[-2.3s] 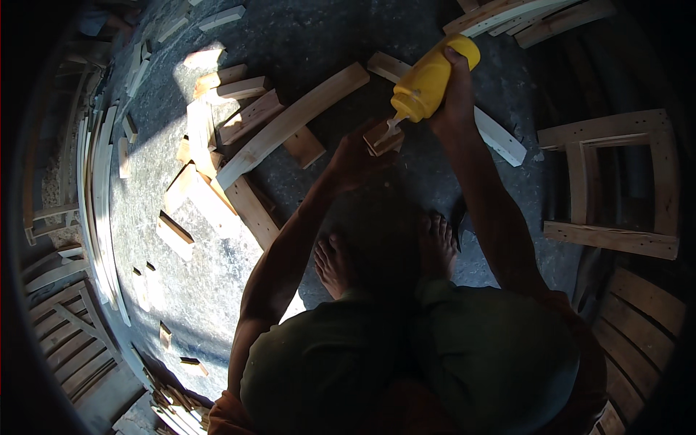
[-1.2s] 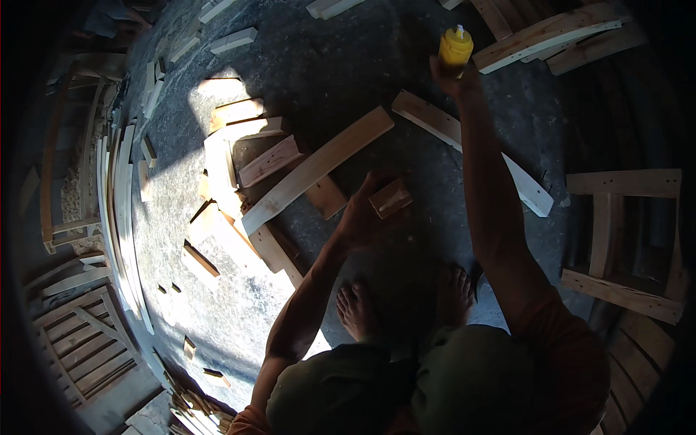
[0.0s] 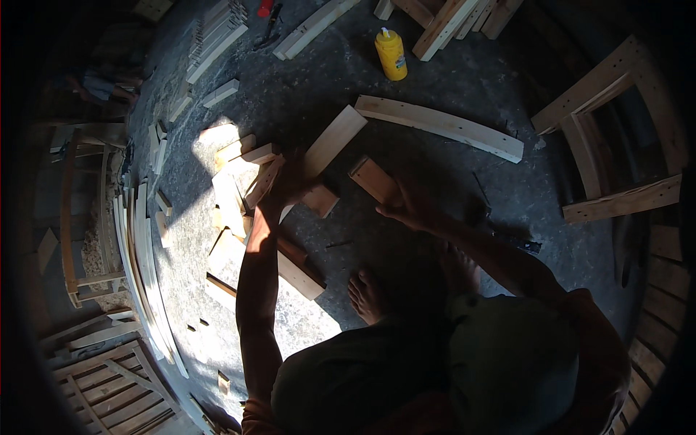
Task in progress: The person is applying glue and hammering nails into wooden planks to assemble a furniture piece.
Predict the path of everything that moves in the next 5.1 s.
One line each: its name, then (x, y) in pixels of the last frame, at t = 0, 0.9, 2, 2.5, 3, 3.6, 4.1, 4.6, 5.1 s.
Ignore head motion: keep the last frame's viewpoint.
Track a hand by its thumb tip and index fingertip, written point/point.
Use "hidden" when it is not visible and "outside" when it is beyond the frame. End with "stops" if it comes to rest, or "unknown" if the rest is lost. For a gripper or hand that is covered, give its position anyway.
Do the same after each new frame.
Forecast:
short straight wooden block: (376, 182) (344, 151) (355, 158) (388, 174) (400, 184) (400, 184) (409, 188) (416, 192) (390, 165)
curved wooden plank with end leg: (304, 169) (293, 141) (308, 155) (341, 171) (353, 186) (342, 208) (341, 201) stops
left hand: (321, 179)/(304, 146) (306, 160)/(299, 124) (321, 172)/(307, 132) (368, 190)/(355, 146) (385, 193)/(363, 158) (400, 255)/(400, 250) (358, 248)/(356, 240) (346, 287)/(345, 279) (403, 186)/(397, 171)
right hand: (379, 210)/(387, 171) (347, 184)/(362, 146) (352, 187)/(365, 153) (374, 189)/(388, 150) (406, 205)/(418, 165) (431, 187)/(414, 162) (421, 178)/(408, 156) (424, 182)/(407, 154) (427, 184)/(404, 152)

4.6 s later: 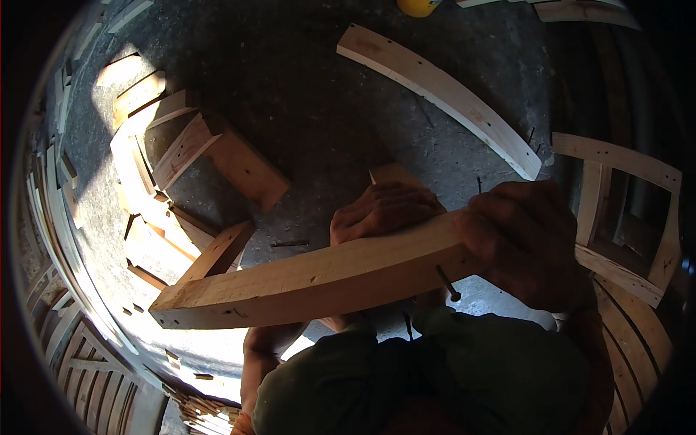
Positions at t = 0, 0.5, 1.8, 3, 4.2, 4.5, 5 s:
short straight wooden block: (400, 183) (400, 181) (350, 183) (348, 179) (386, 180) (385, 186) (386, 187)
curved wooden plank with end leg: (337, 279) (333, 277) (218, 110) (226, 114) (274, 161) (275, 191) (299, 246)
left hand: (305, 303)/(302, 292) (424, 234)/(418, 207) (286, 122)/(334, 86) (318, 127)/(337, 87) (407, 176)/(399, 129) (405, 191)/(398, 151) (395, 245)/(395, 207)
right hand: (467, 256)/(467, 223) (466, 255)/(465, 219) (284, 86)/(329, 19) (340, 115)/(387, 34) (435, 183)/(457, 121) (428, 211)/(452, 154) (427, 257)/(448, 216)

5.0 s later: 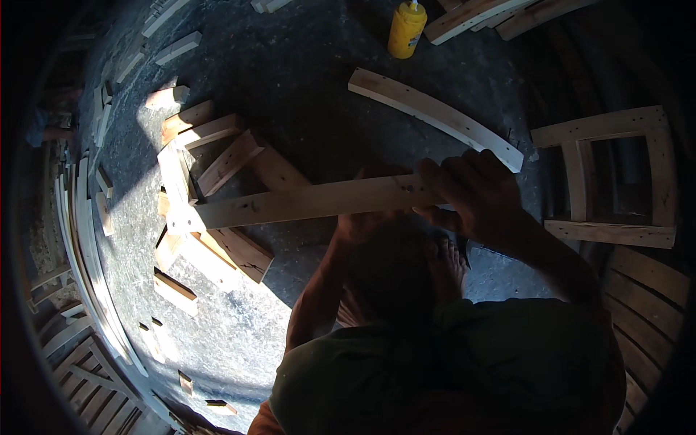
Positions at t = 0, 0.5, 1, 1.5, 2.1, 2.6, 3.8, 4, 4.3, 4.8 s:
curved wooden plank with end leg: (326, 199) (343, 204) (340, 208) (332, 204) (325, 155) (313, 167) (328, 168) (333, 177) stops
left hand: (399, 207)/(397, 180) (409, 200)/(403, 180) (422, 200)/(406, 186) (412, 201)/(402, 184) (362, 180)/(365, 102) (374, 188)/(383, 127) (377, 184)/(384, 143) stops
right hand: (424, 209)/(428, 164) (431, 203)/(422, 175) (436, 199)/(422, 177) (425, 215)/(429, 167) (420, 171)/(419, 129) (414, 176)/(415, 133) (449, 187)/(508, 159) (431, 193)/(463, 146) (429, 189)/(448, 148) (430, 189)/(447, 150)

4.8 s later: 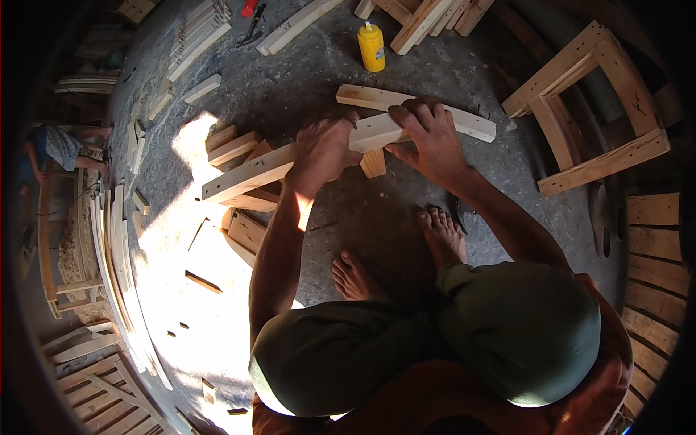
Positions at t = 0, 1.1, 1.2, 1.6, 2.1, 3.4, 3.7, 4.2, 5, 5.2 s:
curved wooden plank with end leg: (319, 147) (314, 151) (313, 151) (311, 152) (310, 152) (341, 159) (335, 158) (318, 159) (314, 152) (310, 154)
claw hammer with dark handle: (459, 215) (417, 92) (401, 95) (391, 103) (395, 108) (432, 68) (431, 62) (408, 109) (400, 28) (386, 111)
left hand: (355, 157)/(354, 123) (358, 156)/(355, 123) (358, 158)/(354, 127) (359, 159)/(353, 128) (359, 159)/(353, 130) (345, 162)/(344, 145) (340, 166)/(339, 132) (348, 166)/(337, 139) (351, 159)/(342, 132) (351, 162)/(339, 139)
right hand: (396, 149)/(394, 112) (441, 118)/(444, 112) (420, 116)/(426, 103) (413, 122)/(414, 103) (414, 132)/(418, 116) (436, 84)/(438, 82) (432, 91)/(436, 78) (421, 133)/(417, 103) (394, 77)/(410, 52) (397, 128)/(406, 104)

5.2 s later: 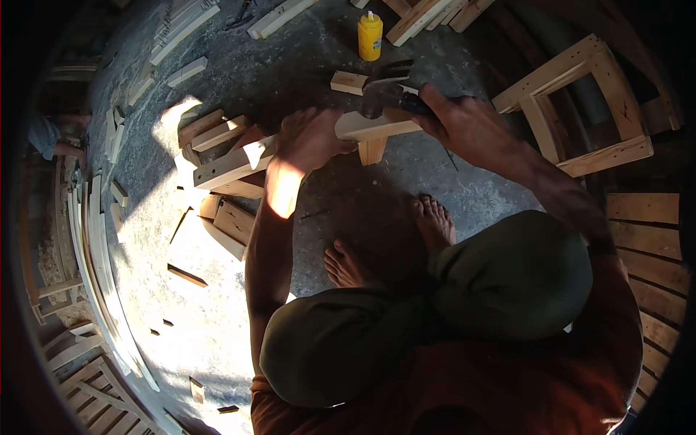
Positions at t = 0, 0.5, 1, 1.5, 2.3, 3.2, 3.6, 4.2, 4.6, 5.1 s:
curved wooden plank with end leg: (310, 139) (328, 133) (333, 145) (342, 149) (338, 118) (316, 136) stops
claw hammer with dark handle: (405, 100) (496, 108) (485, 191) stops
left hand: (352, 149)/(340, 125) (350, 151)/(339, 126) (350, 168)/(342, 118) (352, 162)/(341, 123) (346, 137)/(338, 102) (355, 145)/(344, 113) (356, 147)/(345, 113) (354, 145)/(345, 112) (353, 145)/(345, 112) (358, 147)/(350, 108)
right hand: (412, 117)/(423, 95) (497, 128)/(501, 138) (470, 141)/(475, 141) (391, 125)/(393, 120) (427, 139)/(432, 137) (389, 101)/(389, 81) (391, 97)/(392, 78) (392, 101)/(388, 83) (396, 95)/(394, 77) (399, 111)/(395, 88)

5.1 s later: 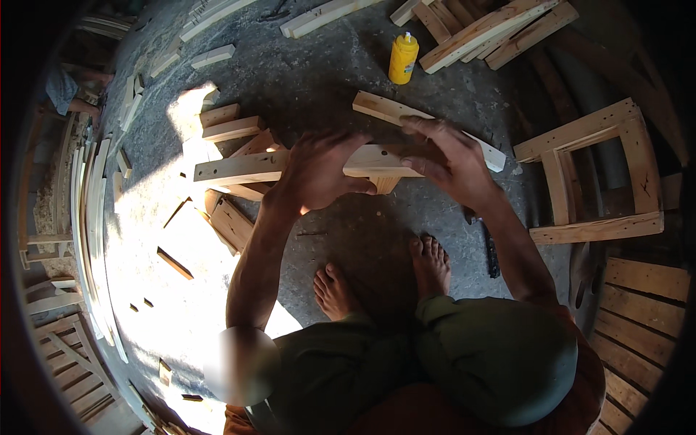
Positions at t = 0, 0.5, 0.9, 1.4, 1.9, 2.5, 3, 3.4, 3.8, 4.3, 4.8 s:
short straight wooden block: (384, 185) (384, 185) (384, 185) (384, 185) (384, 185) (384, 185) (384, 185) (384, 185) (384, 185) (406, 79) (468, 126)
curved wooden plank with end leg: (324, 162) (327, 162) (329, 161) (325, 160) (324, 161) (324, 161) (333, 163) (337, 164) (338, 157) (317, 123) (392, 150)
claw hammer with dark handle: (487, 239) (488, 228) (520, 197) (531, 147) (458, 180) (439, 207) (509, 151) (478, 166) (499, 240) (504, 225) (504, 225)
metal nail: (409, 140) (403, 150) (407, 157) (407, 157) (407, 157) (407, 157) (407, 157) (407, 157) (407, 157) hidden hidden
left hand: (369, 181)/(368, 138) (401, 160)/(396, 146) (369, 177)/(361, 142) (369, 174)/(360, 142) (369, 173)/(365, 138) (371, 176)/(366, 140) (370, 178)/(364, 142) (377, 184)/(371, 149) (337, 181)/(321, 143) (317, 115)/(324, 134) (365, 160)/(351, 147)
right hand: (419, 152)/(420, 127) (483, 239)/(492, 233) (507, 202)/(506, 186) (486, 162)/(508, 151) (462, 161)/(485, 144) (484, 150)/(510, 138) (483, 157)/(504, 149) (469, 184)/(487, 173) (492, 249)/(503, 247) (436, 174)/(449, 125) (439, 133)/(451, 105)

